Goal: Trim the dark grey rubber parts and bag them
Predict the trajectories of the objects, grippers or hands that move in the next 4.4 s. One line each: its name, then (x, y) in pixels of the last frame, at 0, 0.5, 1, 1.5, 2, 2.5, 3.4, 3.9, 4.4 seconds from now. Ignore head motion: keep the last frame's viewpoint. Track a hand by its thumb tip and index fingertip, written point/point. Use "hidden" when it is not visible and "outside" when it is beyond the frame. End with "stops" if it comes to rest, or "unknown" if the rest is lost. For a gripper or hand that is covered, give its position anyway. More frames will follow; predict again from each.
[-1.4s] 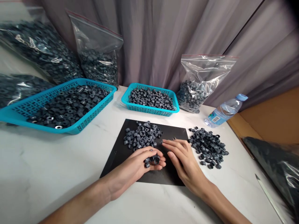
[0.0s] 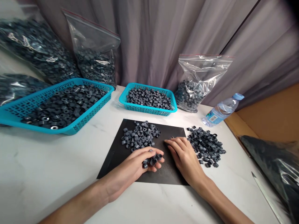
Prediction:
handful of dark grey rubber parts: (152, 161) (151, 162) (153, 162) (152, 164) (152, 162) (153, 163) (152, 164) (153, 165) (154, 171)
small dark grey rubber part: hidden (163, 151) (165, 152) (167, 153) (169, 154) (162, 155) (163, 157) (164, 158) hidden
left hand: (156, 151)/(164, 155) (157, 150)/(162, 154) (162, 151)/(162, 160) (161, 151)/(160, 162) (162, 151)/(162, 160) (162, 151)/(161, 162) (160, 150)/(162, 160) (163, 152)/(164, 160) (159, 152)/(162, 157)
right hand: (171, 147)/(164, 141) (168, 154)/(162, 149) (167, 159)/(158, 149) (167, 163)/(160, 160) (174, 154)/(173, 153) (166, 156)/(163, 156) (172, 160)/(166, 161) (170, 159)/(170, 161) (163, 165)/(160, 167)

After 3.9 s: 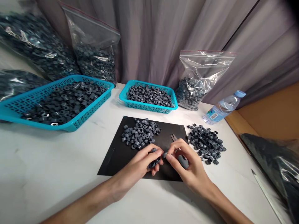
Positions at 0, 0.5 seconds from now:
right hand: (170, 156)/(170, 158) (163, 161)/(160, 164)

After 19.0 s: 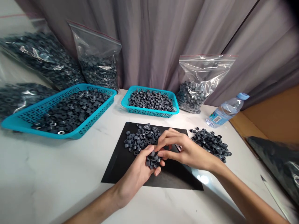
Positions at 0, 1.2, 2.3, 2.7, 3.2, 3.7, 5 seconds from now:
small dark grey rubber part: hidden (162, 141) (164, 156) (170, 149) (155, 152) hidden hidden
left hand: (156, 145)/(162, 150) (152, 148)/(156, 158) (161, 148)/(161, 152) (158, 146)/(159, 153) (156, 146)/(149, 164) (156, 142)/(154, 162) (157, 148)/(155, 159)
right hand: (159, 155)/(155, 154) (165, 143)/(166, 143) (171, 160)/(172, 159) (172, 154)/(170, 152) (164, 157)/(157, 157) (162, 156)/(157, 154) (159, 156)/(153, 153)

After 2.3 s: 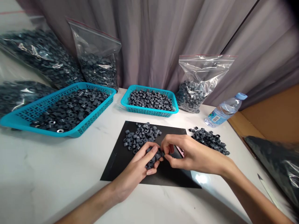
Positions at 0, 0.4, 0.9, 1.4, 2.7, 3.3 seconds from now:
handful of dark grey rubber parts: (153, 158) (151, 157) (146, 158) (147, 159) (149, 160) (148, 162)
small dark grey rubber part: (163, 154) (168, 147) (154, 150) hidden hidden hidden
left hand: (160, 146)/(160, 150) (156, 145)/(158, 151) (155, 145)/(148, 162) (154, 140)/(153, 160) (155, 146)/(154, 157) (156, 149)/(157, 156)
right hand: (170, 158)/(170, 157) (171, 152)/(168, 150) (162, 155)/(155, 155) (161, 154)/(156, 151) (158, 154)/(151, 151) (153, 163)/(144, 157)

